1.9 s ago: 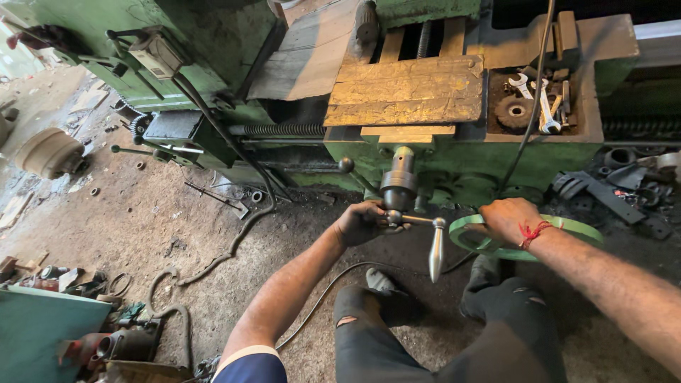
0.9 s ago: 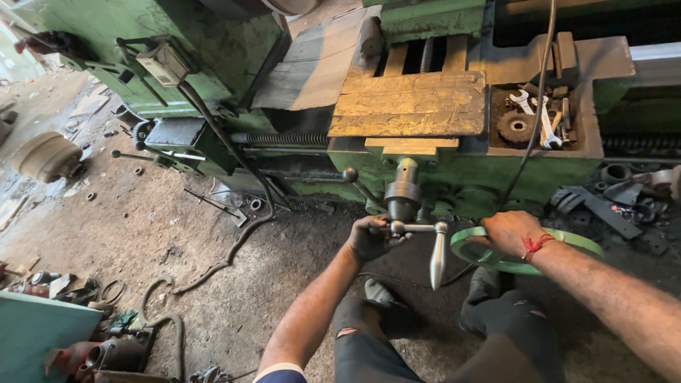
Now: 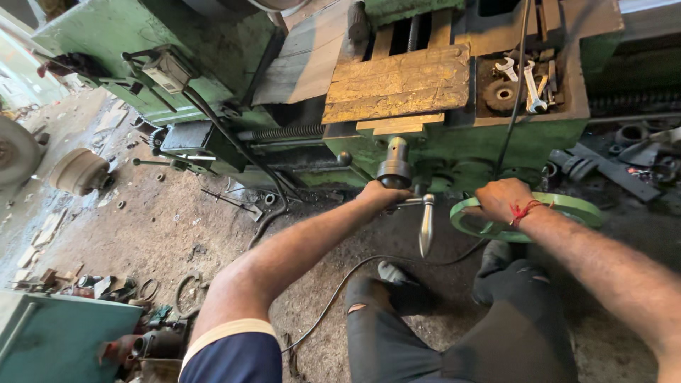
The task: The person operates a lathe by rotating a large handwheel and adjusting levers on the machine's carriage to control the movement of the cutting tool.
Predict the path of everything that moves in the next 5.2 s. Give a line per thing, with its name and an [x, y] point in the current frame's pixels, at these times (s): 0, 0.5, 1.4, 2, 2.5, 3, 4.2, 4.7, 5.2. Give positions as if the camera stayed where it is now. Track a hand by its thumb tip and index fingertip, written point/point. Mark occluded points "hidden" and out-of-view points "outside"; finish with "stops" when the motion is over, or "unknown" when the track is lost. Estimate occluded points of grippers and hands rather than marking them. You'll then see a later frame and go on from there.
silver ball crank handle: [415, 202] [409, 200] [407, 200] [399, 202] [413, 206] [526, 196] [395, 210] [395, 213] [395, 206]
left hand: [410, 194]/[396, 196] [404, 196]/[398, 198] [404, 195]/[400, 199] [403, 193]/[402, 198] [408, 186]/[420, 196] [536, 213]/[525, 216] [401, 214]/[406, 215] [390, 215]/[401, 211] [380, 216]/[396, 210]
right hand: [463, 214]/[488, 206] [465, 215]/[487, 206] [466, 215]/[488, 205] [467, 214]/[491, 207] [490, 229]/[515, 222] [567, 249]/[609, 251] [479, 222]/[511, 213] stops

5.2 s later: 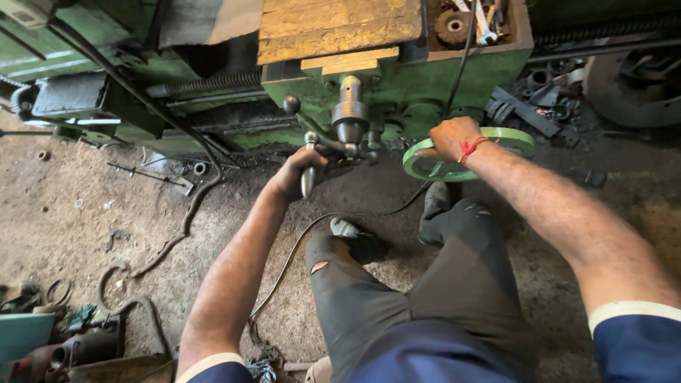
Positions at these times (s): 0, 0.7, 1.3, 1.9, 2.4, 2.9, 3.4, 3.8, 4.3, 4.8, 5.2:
silver ball crank handle: [336, 147] [341, 145] [352, 147] [351, 149] [348, 146] [346, 145] [367, 151] stops
left hand: [322, 159]/[337, 152] [317, 152]/[325, 134] [352, 163]/[332, 148] [358, 165]/[340, 138] [341, 162]/[330, 146] [353, 151]/[346, 142] [367, 166]/[350, 157] [364, 169]/[347, 160] [366, 170]/[350, 158] stops
right hand: [417, 157]/[444, 145] [417, 153]/[441, 140] [413, 154]/[437, 140] [412, 160]/[441, 146] [345, 183]/[360, 163] [407, 177]/[433, 164] [424, 161]/[450, 146] [423, 163]/[446, 149] stops

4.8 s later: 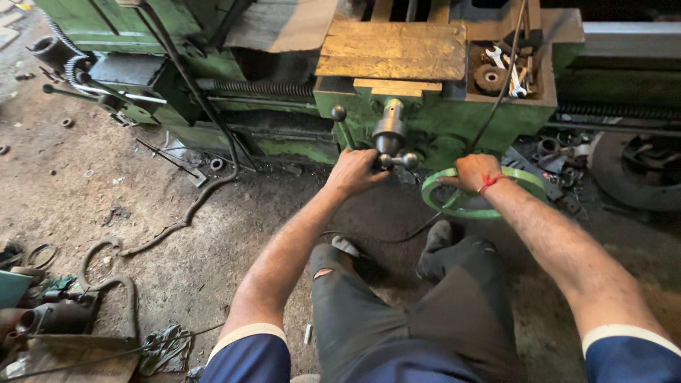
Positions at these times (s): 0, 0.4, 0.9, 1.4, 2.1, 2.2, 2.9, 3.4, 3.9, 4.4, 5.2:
left hand: [386, 175]/[374, 165] [387, 174]/[376, 163] [390, 171]/[378, 163] [393, 170]/[380, 165] [393, 171]/[382, 167] [394, 171]/[382, 167] [395, 168]/[384, 169] [396, 168]/[383, 174] [393, 168]/[389, 170] stops

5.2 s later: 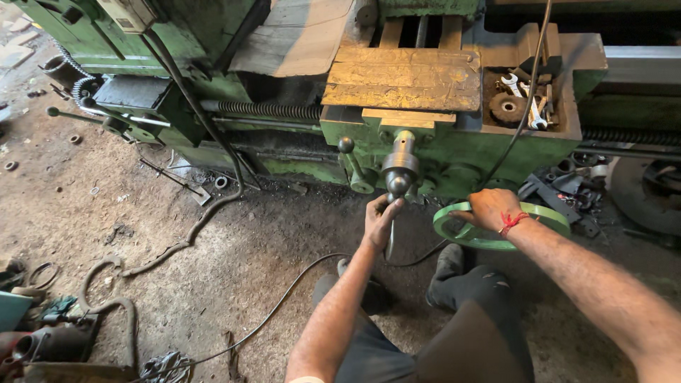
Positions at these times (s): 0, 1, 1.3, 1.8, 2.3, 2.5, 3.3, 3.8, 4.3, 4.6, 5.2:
silver ball crank handle: [394, 197] [398, 211] [401, 213] [401, 210] [411, 208] [412, 210] [421, 210] [420, 207] [419, 206] stops
left hand: [400, 202]/[402, 204] [411, 184]/[389, 189] [400, 190]/[388, 196] [394, 193]/[390, 199] [399, 193]/[396, 199] [396, 193]/[396, 197] [395, 193]/[402, 197] [391, 193]/[403, 198] [386, 193]/[402, 197] [383, 194]/[400, 197] [376, 196]/[391, 195]

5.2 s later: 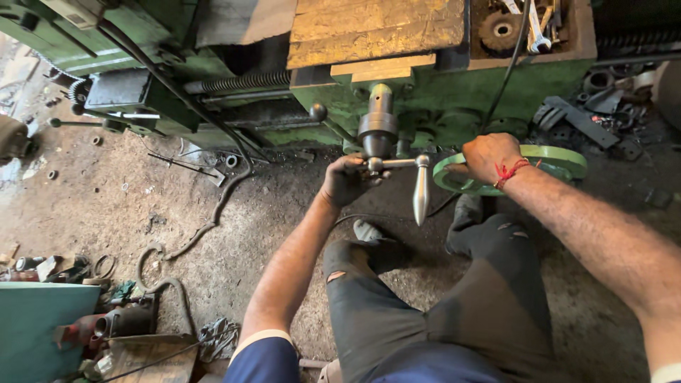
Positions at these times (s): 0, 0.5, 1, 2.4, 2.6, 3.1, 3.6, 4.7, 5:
silver ball crank handle: [398, 164] [398, 162] [390, 167] [405, 156] [406, 157] [401, 157] [399, 154] [392, 162] [377, 162]
left hand: [355, 160]/[371, 157] [349, 152]/[372, 154] [383, 158]/[393, 167] [404, 129]/[382, 147] [401, 130]/[378, 145] [394, 128]/[390, 140] [388, 124]/[390, 141] [409, 164]/[397, 161] [388, 165]/[388, 170]

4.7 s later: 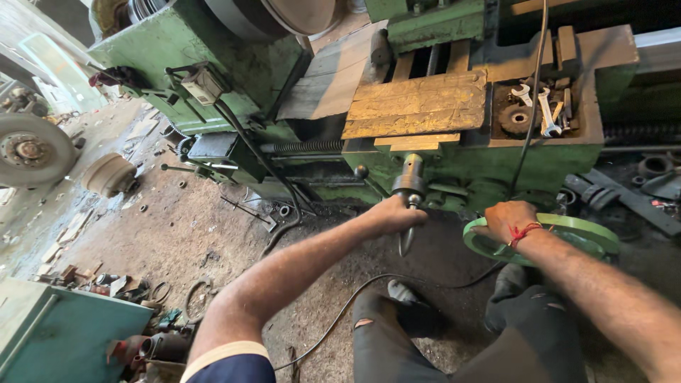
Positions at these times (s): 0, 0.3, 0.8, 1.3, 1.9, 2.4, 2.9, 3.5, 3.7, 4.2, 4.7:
silver ball crank handle: [410, 216] [396, 215] [393, 213] [391, 212] [390, 214] [390, 215] [402, 216] stops
left hand: [424, 219]/[415, 216] [406, 218]/[407, 223] [391, 216]/[401, 214] [375, 218]/[399, 211] [368, 219]/[396, 211] [370, 221]/[395, 213] [397, 232]/[389, 216] [410, 226]/[391, 219] stops

